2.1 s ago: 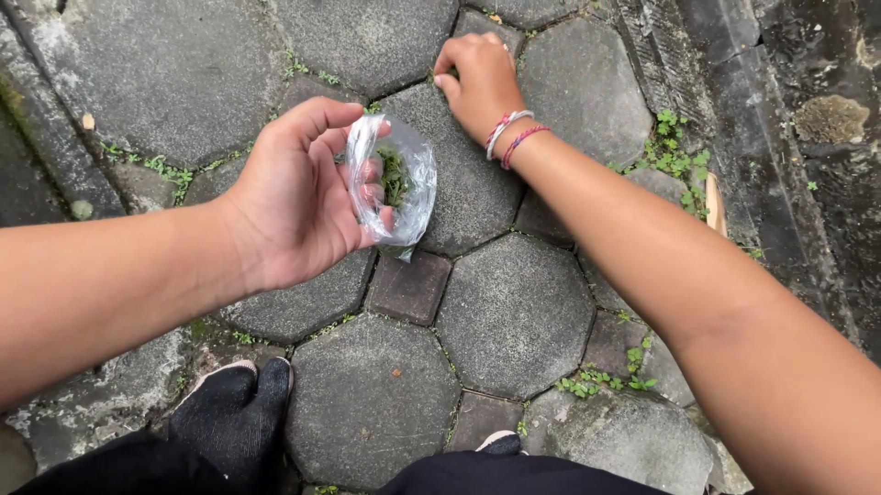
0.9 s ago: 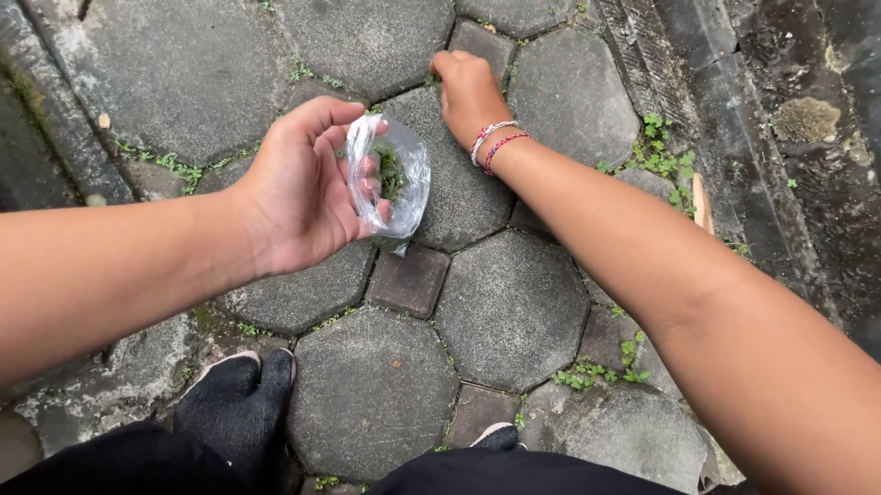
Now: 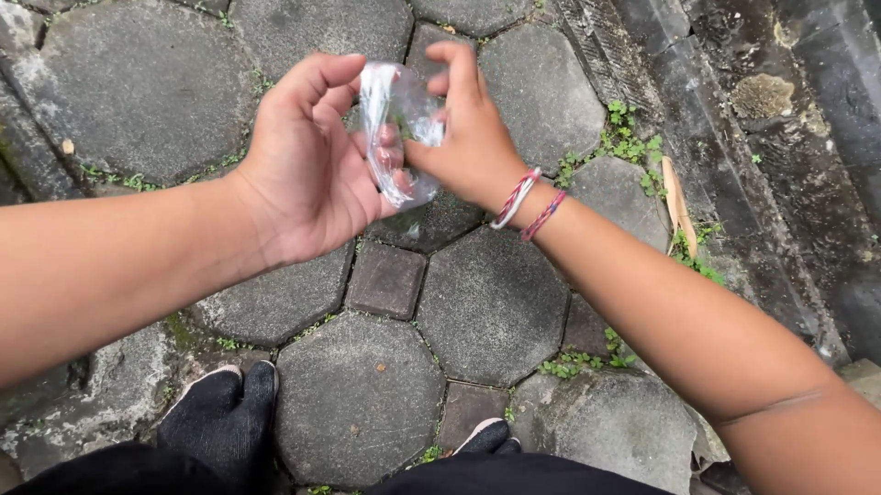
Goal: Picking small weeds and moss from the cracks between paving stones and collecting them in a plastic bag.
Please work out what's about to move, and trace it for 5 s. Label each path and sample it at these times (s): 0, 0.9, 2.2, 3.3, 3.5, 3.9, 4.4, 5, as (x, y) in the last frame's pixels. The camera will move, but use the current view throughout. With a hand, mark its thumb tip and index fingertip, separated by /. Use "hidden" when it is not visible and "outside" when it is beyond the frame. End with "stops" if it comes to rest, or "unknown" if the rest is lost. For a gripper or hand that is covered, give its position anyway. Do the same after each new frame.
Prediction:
clear plastic bag of weeds: (402, 135) (382, 158) (332, 170) (88, 265) (106, 257) stops
left hand: (360, 67)/(389, 80) (334, 108)/(356, 112) (273, 104)/(314, 104) (39, 255)/(34, 224) (59, 244)/(73, 213) (58, 230)/(65, 205) (75, 230)/(69, 212) (68, 225)/(81, 207)
right hand: (393, 149)/(427, 57) (473, 74)/(478, 49) (339, 174)/(338, 163) (287, 69)/(265, 54) (286, 75)/(237, 57) (268, 72)/(262, 82) (289, 66)/(279, 64) (304, 82)/(298, 87)

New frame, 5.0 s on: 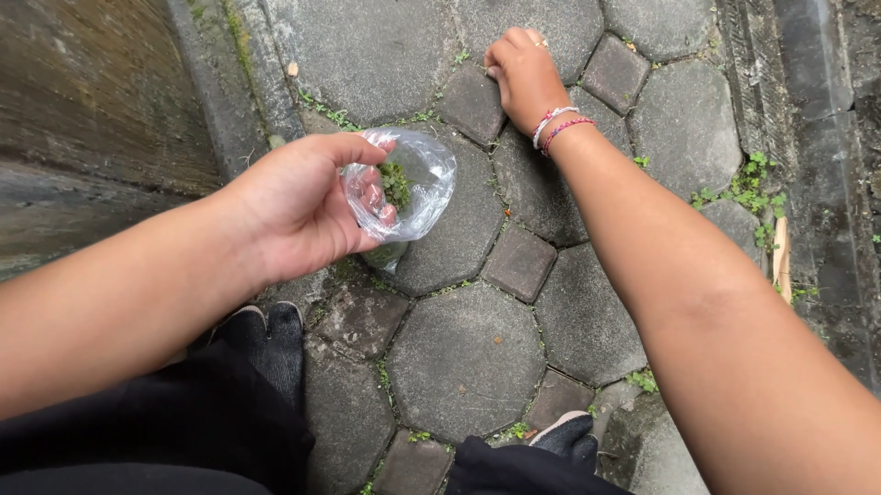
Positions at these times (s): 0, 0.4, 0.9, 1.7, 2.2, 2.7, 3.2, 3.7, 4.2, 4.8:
clear plastic bag of weeds: (399, 187) (395, 180) (394, 178) (390, 158) (394, 162) (379, 190) (309, 224) (325, 216) (325, 204) (322, 214)
left hand: (387, 158)/(389, 144) (383, 147)/(383, 135) (380, 149)/(379, 133) (362, 134)/(361, 112) (370, 136)/(370, 116) (350, 170)/(340, 149) (270, 202)/(259, 188) (289, 189)/(288, 174) (289, 178)/(280, 164) (273, 183)/(288, 163)
right hand: (496, 66)/(492, 69) (468, 56)/(470, 55) (457, 50)/(447, 49) (503, 97)/(507, 77) (524, 101)/(526, 103) (542, 94)/(538, 98) (441, 84)/(444, 83) (414, 115)/(425, 117) (361, 118)/(372, 126) (348, 146)/(320, 122)

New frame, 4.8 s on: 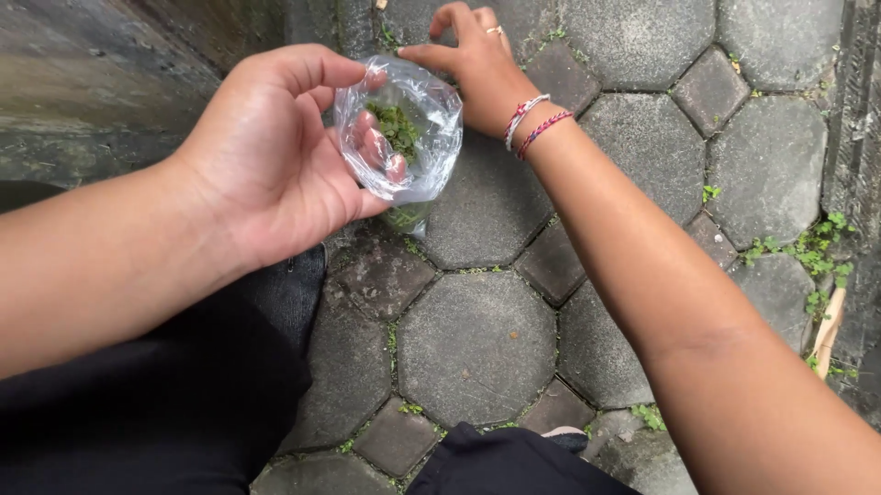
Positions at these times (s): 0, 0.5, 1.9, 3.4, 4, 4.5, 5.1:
clear plastic bag of weeds: (399, 135) (401, 129) (387, 112) (403, 122) (388, 97) (387, 97) (380, 92)
left hand: (363, 82)/(377, 71) (358, 71)/(374, 70) (344, 52)/(366, 52) (351, 58)/(368, 62) (347, 28)/(385, 32) (316, 20)/(362, 32) (303, 23)/(338, 35)
right hand: (421, 90)/(400, 57) (424, 76)/(435, 78) (409, 46)/(414, 35) (520, 63)/(525, 71) (400, 124)/(419, 135) outside outside

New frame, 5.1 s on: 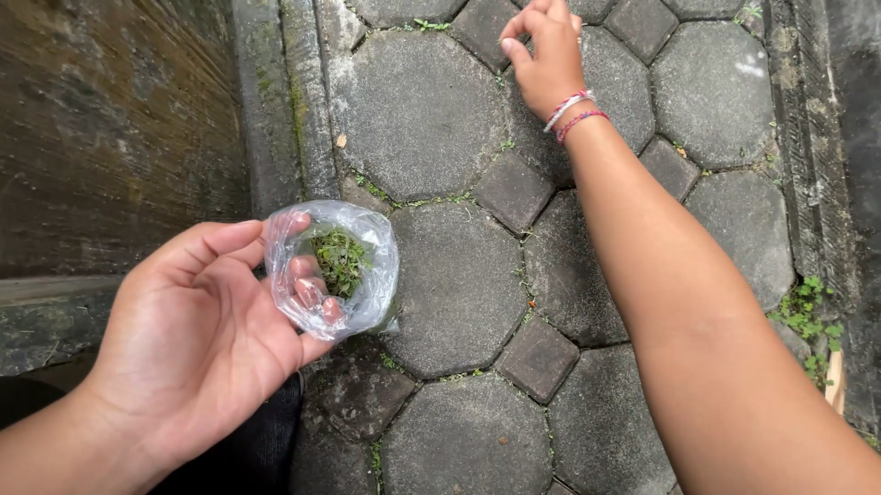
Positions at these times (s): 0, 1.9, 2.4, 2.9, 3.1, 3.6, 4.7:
clear plastic bag of weeds: (333, 269) hidden (352, 287) (350, 285) (351, 284) (356, 276) (774, 390)
right hand: (503, 48)/(503, 47) outside outside (440, 32)/(427, 29) (445, 34)/(433, 32) (498, 17)/(478, 19) (778, 380)/(787, 380)

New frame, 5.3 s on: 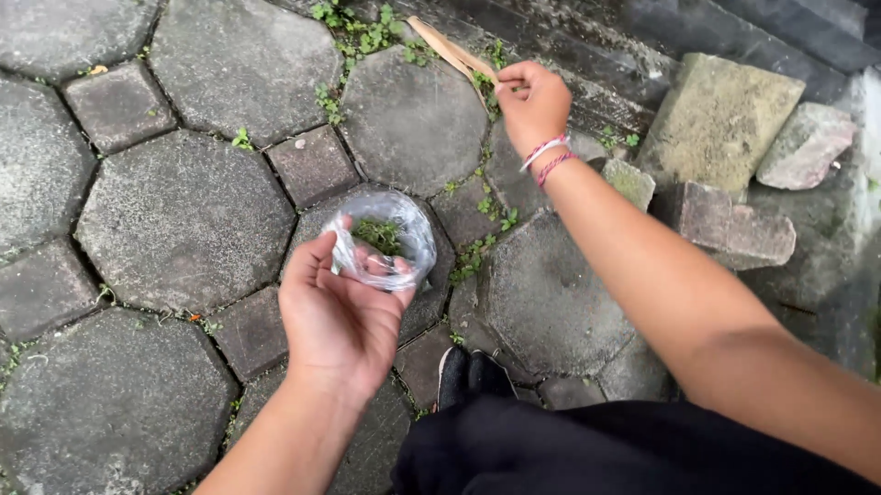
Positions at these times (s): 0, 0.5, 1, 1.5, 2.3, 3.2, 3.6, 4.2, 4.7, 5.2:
clear plastic bag of weeds: (381, 241) (390, 246) (386, 213) (377, 221) (376, 220) (324, 198) (333, 199) (346, 209) stops
long dry tan leaf: (454, 52) (461, 21) (535, 89) (628, 173) stops
clover sprig: hidden hidden (525, 91) (525, 91) (523, 77) (326, 191) hidden hidden hidden hidden
left hand: (338, 237)/(344, 226) (346, 245)/(357, 232) (340, 206)/(357, 191) (327, 220)/(351, 196) (323, 218)/(347, 194) (278, 190)/(297, 174) (273, 197)/(299, 172) (292, 207)/(314, 185) stops
right hand: (500, 84)/(496, 76) (511, 50)/(505, 43) unknown

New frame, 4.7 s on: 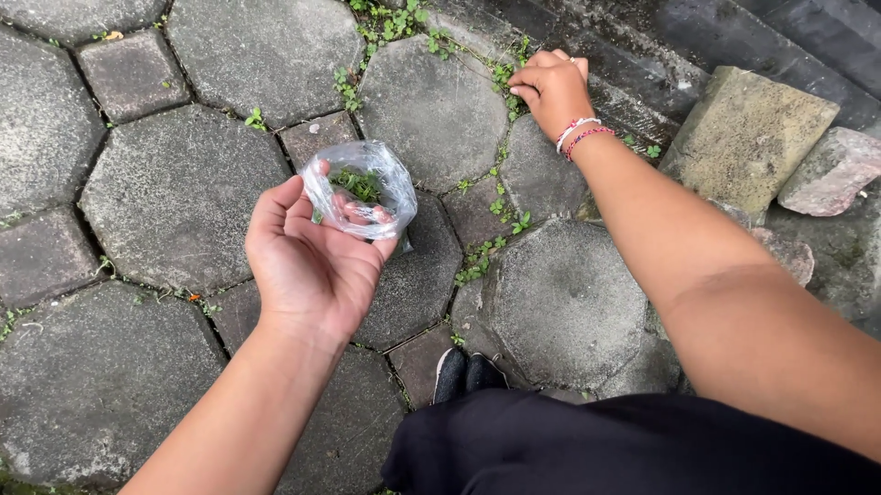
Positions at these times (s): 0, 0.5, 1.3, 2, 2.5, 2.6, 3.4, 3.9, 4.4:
clear plastic bag of weeds: (359, 190) (359, 189) (362, 193) (362, 190) (361, 191) (362, 192) (334, 187) (320, 195) (321, 208)
left hand: (304, 183)/(329, 164) (305, 183)/(330, 161) (308, 188)/(332, 164) (308, 184)/(333, 163) (308, 188)/(334, 168) (309, 191)/(333, 169) (287, 171)/(306, 155) (260, 189)/(281, 171) (262, 209)/(282, 189)
right hand: (511, 92)/(506, 82) (526, 60)/(521, 66) (522, 63)/(524, 69) (510, 65)/(511, 64) (503, 68)/(503, 74) (505, 66)/(508, 75) (343, 182)/(337, 177) (425, 78)/(426, 61) (446, 66)/(450, 71)

